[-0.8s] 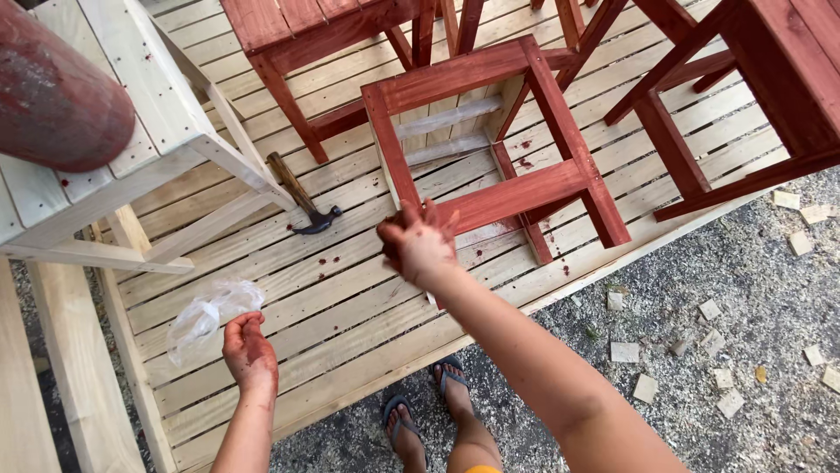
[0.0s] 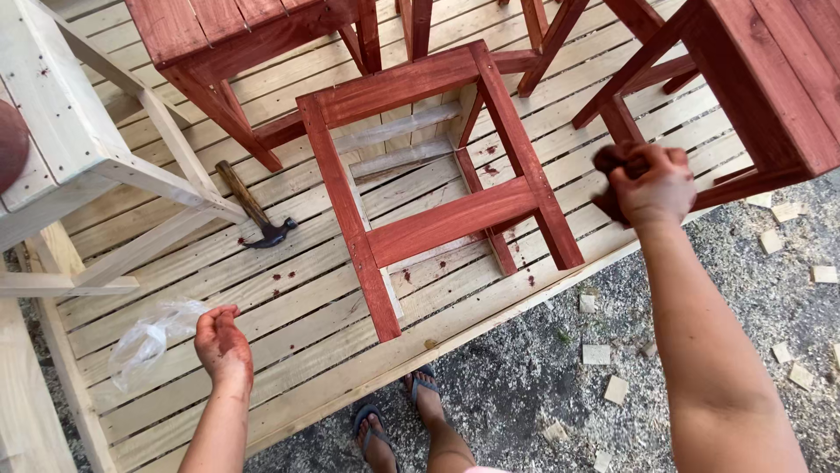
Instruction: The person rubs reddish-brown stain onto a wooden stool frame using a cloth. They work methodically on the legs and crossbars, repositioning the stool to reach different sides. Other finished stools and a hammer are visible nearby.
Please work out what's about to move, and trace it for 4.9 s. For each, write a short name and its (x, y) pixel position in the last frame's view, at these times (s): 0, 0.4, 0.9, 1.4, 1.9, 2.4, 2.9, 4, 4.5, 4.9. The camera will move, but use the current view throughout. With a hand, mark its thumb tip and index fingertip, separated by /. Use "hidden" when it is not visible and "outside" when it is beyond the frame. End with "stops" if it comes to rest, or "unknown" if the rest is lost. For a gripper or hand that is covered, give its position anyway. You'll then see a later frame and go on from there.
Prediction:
stain-soaked reddish-brown cloth: (619, 177) (535, 173) (399, 231) (321, 268) (486, 31) (477, 76) (543, 204) (365, 84) (343, 128) (372, 218)
left hand: (225, 306)/(231, 305) (228, 296)/(231, 294) (225, 298)/(232, 296) (215, 289)/(221, 289) (200, 309)/(202, 306) (200, 275)/(204, 274) (262, 232)/(266, 231) (153, 233)/(161, 230) (182, 224)/(187, 221) (199, 227)/(207, 226)
right hand: (613, 177)/(630, 159) (527, 188)/(540, 175) (387, 252)/(389, 231) (320, 275)/(316, 251) (485, 23)/outside (477, 92)/(482, 71) (542, 207)/(553, 191) (365, 60)/(377, 42) (335, 137)/(343, 118) (369, 233)/(370, 215)

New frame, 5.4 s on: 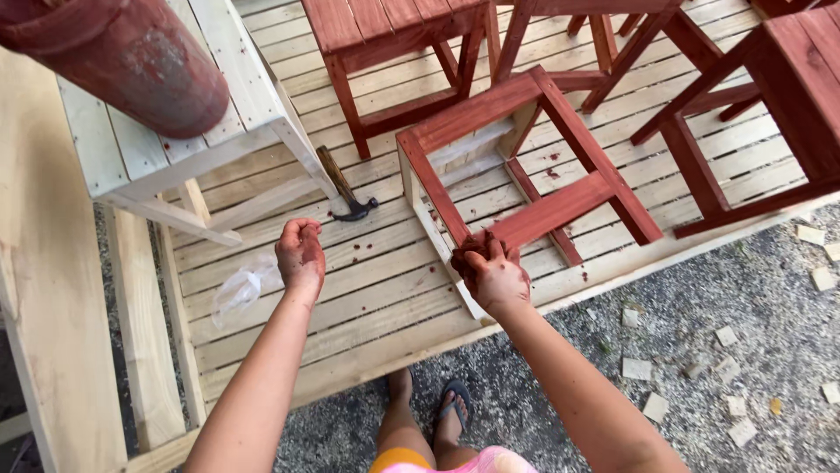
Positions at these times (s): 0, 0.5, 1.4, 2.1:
stain-soaked reddish-brown cloth: (472, 258) (535, 338) (584, 268) (597, 343)
left hand: (310, 224)/(316, 224) (326, 233)/(333, 234) (314, 238)/(315, 235) (418, 192)/(461, 203)
right hand: (466, 277)/(465, 262) (530, 345)/(526, 318) (608, 251)/(619, 241) (632, 334)/(636, 321)

